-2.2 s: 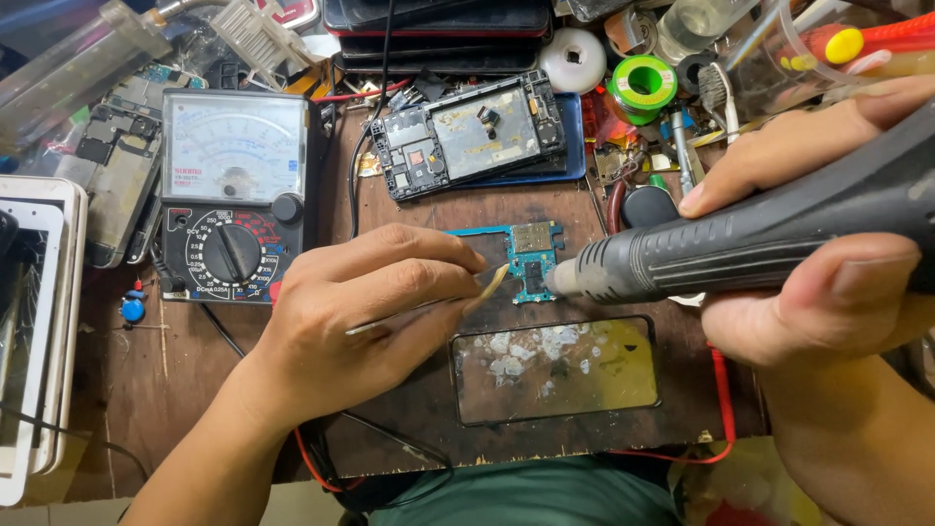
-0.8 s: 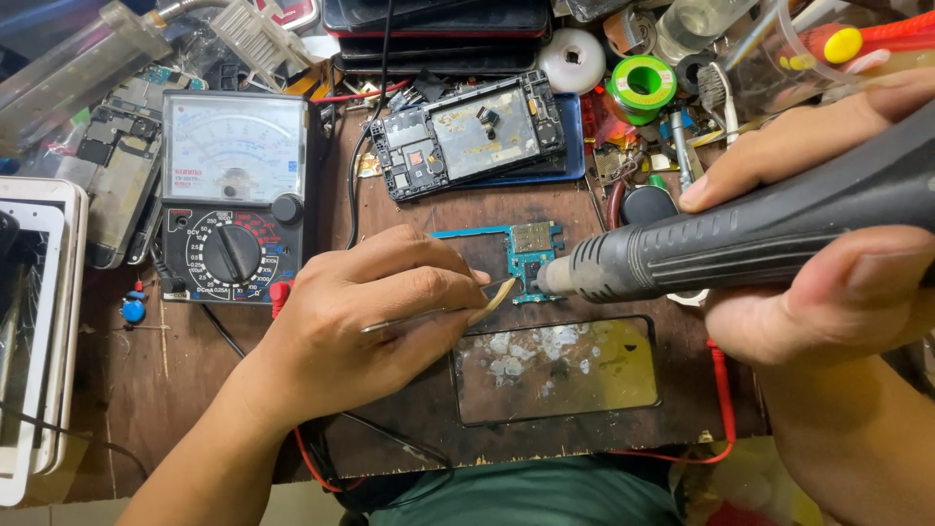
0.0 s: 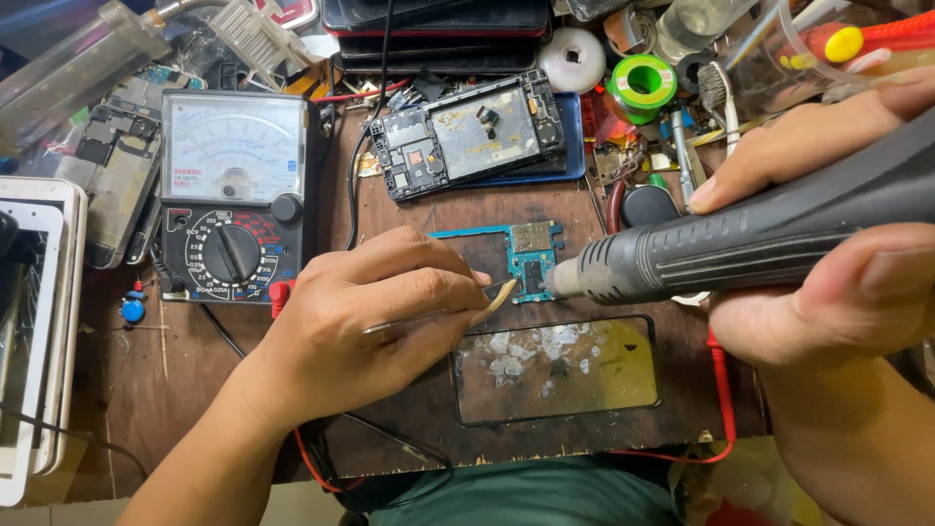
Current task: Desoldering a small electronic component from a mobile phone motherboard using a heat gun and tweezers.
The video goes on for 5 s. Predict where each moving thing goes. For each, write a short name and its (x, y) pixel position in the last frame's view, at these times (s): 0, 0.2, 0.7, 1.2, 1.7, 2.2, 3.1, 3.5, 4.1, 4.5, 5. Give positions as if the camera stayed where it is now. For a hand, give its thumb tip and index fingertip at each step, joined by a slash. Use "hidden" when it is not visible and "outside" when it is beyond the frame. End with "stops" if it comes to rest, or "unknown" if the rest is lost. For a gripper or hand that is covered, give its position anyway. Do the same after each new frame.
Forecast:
black heat gun: (763, 232) (760, 243) (761, 237) (761, 231) (756, 238) (751, 244) (746, 248) (749, 246) (755, 240) stops
right hand: (876, 260)/(742, 209) (877, 247)/(793, 113) (864, 252)/(735, 201) (877, 261)/(745, 208) (873, 244)/(728, 182) (868, 257)/(756, 134) (864, 269)/(817, 125) (864, 265)/(741, 165) (857, 250)/(709, 215) (855, 242)/(717, 202) (858, 269)/(782, 216)

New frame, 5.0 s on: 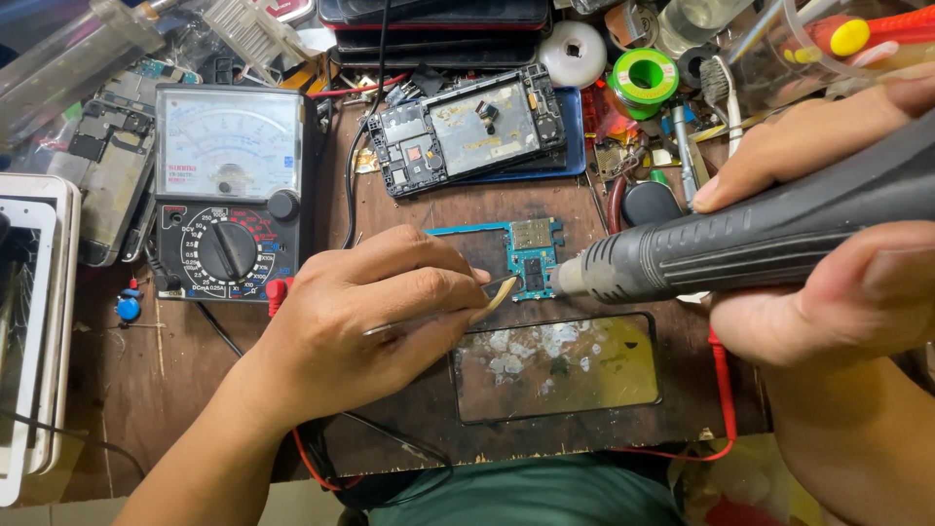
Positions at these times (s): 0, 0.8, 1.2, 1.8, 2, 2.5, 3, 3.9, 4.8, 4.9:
right hand: (870, 267)/(790, 213) (863, 272)/(815, 227) (861, 261)/(818, 239) (865, 263)/(715, 211) (897, 260)/(763, 201) (872, 257)/(799, 207) (871, 280)/(741, 231) (865, 282)/(766, 201) (879, 262)/(755, 201) (892, 263)/(727, 222)

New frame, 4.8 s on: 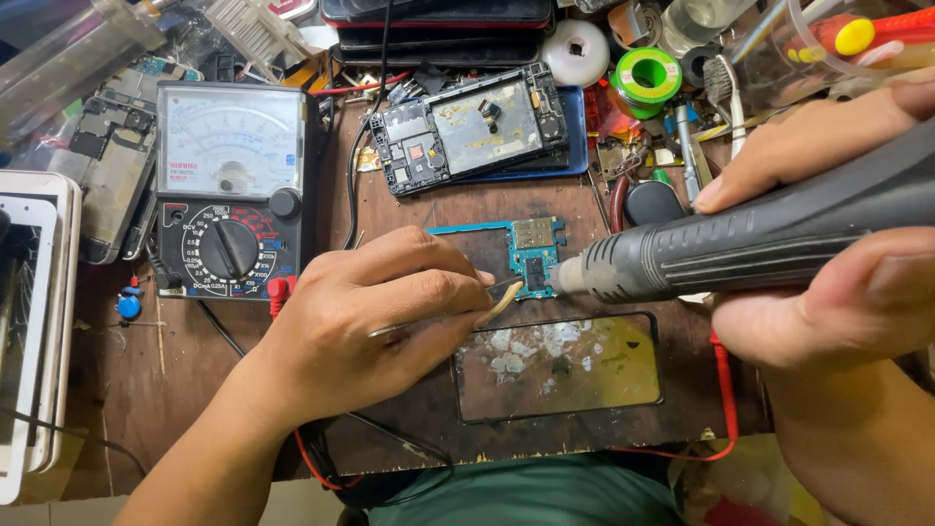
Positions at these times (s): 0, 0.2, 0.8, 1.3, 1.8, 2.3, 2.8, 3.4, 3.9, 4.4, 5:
metal tweezers: (435, 317) (435, 317) (435, 316) (436, 317) (436, 317) (347, 240) (341, 234) (417, 302) (431, 307) stops
left hand: (481, 303)/(484, 305) (483, 303)/(484, 304) (481, 301)/(485, 303) (480, 303)/(486, 301) (484, 304)/(486, 301) (419, 208)/(388, 217) (408, 207)/(378, 211) (481, 294)/(475, 290) stops
right hand: (886, 260)/(759, 200) (899, 262)/(731, 220) (875, 277)/(832, 246) (894, 255)/(777, 195) (880, 259)/(844, 203) (866, 280)/(771, 218) (874, 279)/(835, 243) (896, 245)/(800, 180) (934, 250)/(733, 208) (875, 266)/(837, 213) (907, 253)/(848, 190)

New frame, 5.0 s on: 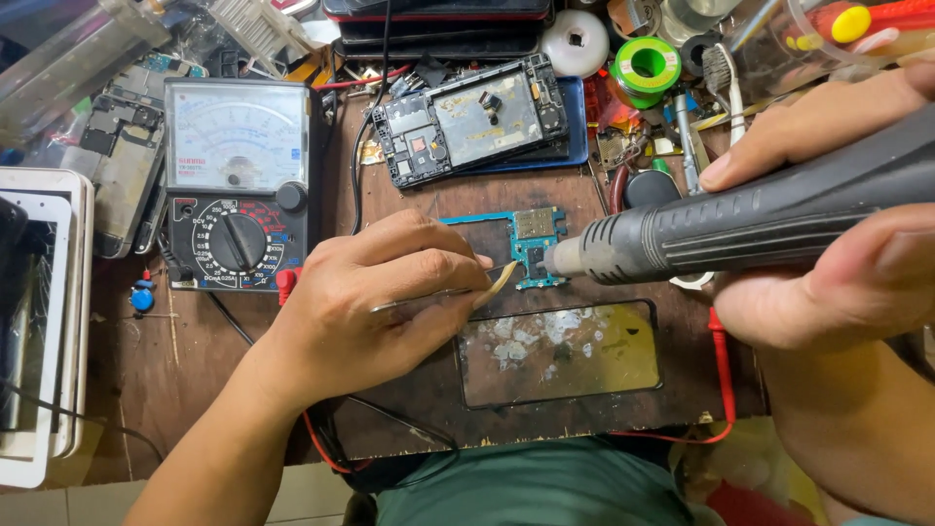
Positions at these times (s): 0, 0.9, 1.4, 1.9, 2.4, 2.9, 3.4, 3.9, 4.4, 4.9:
right hand: (889, 236)/(836, 176) (891, 246)/(773, 195) (904, 230)/(748, 205) (899, 202)/(742, 168) (887, 195)/(719, 179) (875, 207)/(702, 176) (884, 184)/(713, 167) (881, 185)/(714, 170) (887, 197)/(713, 177) (879, 198)/(711, 180)

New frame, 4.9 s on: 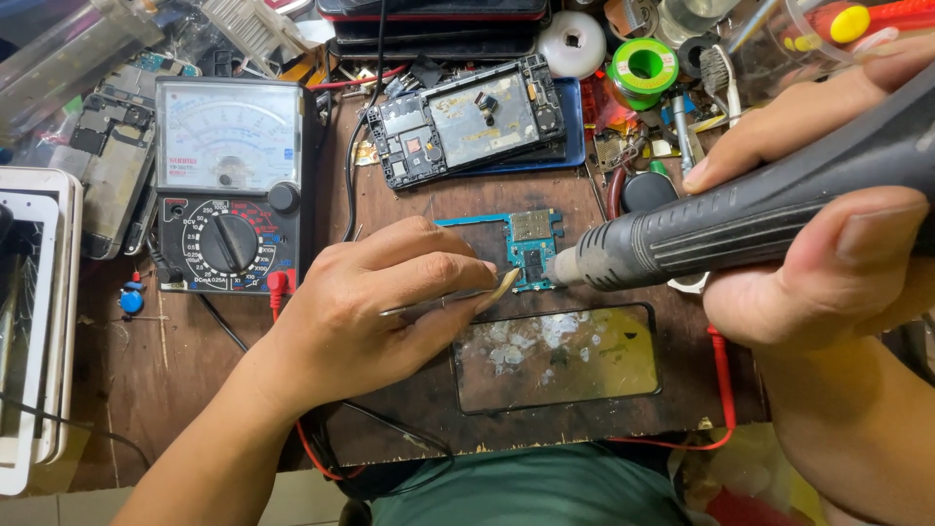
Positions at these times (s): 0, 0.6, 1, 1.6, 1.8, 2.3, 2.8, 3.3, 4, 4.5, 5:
right hand: (882, 198)/(709, 183) (881, 188)/(709, 174) (862, 205)/(700, 186) (889, 187)/(710, 179) (877, 184)/(711, 171) (866, 208)/(711, 206) (890, 184)/(717, 176) (884, 186)/(708, 176) (887, 178)/(733, 206) (897, 190)/(716, 171) (886, 190)/(714, 170)

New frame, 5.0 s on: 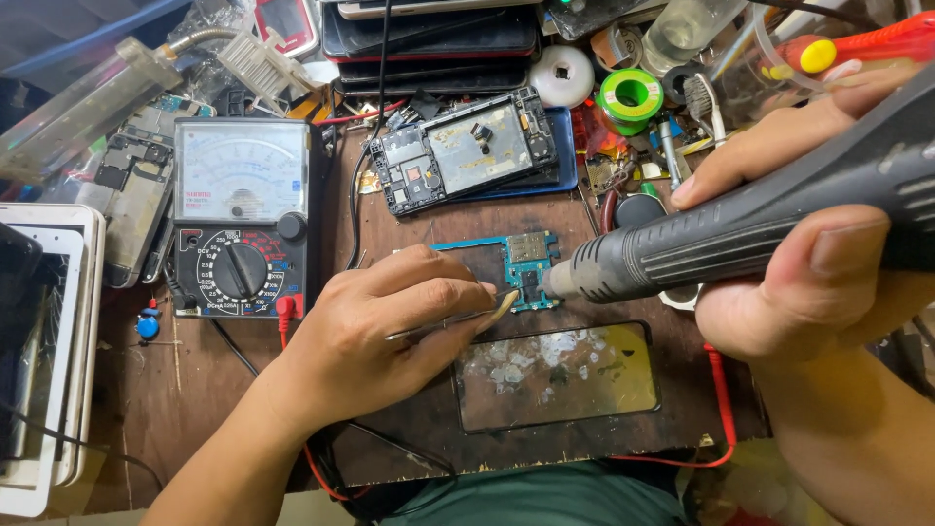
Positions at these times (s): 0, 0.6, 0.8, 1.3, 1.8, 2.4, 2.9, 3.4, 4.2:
black heat gun: (741, 226) (739, 227) (738, 227) (739, 229) (728, 248) (714, 251) (688, 252) (701, 244) (689, 249)
metal tweezers: (446, 321) (446, 323) (447, 323) (445, 323) (386, 287) (367, 255) (418, 281) (438, 289) (445, 293)
left hand: (489, 313)/(491, 303) (487, 314)/(492, 305) (487, 314)/(491, 308) (486, 316)/(488, 305) (450, 260)/(440, 258) (407, 229)/(399, 219) (451, 291)/(420, 256) (466, 301)/(443, 267) (473, 304)/(458, 272)
right hand: (838, 218)/(693, 195) (844, 218)/(692, 195) (843, 221)/(695, 199) (851, 221)/(694, 200) (814, 231)/(688, 231) (801, 243)/(692, 231) (730, 248)/(667, 248) (744, 229)/(666, 227) (749, 231)/(655, 225)

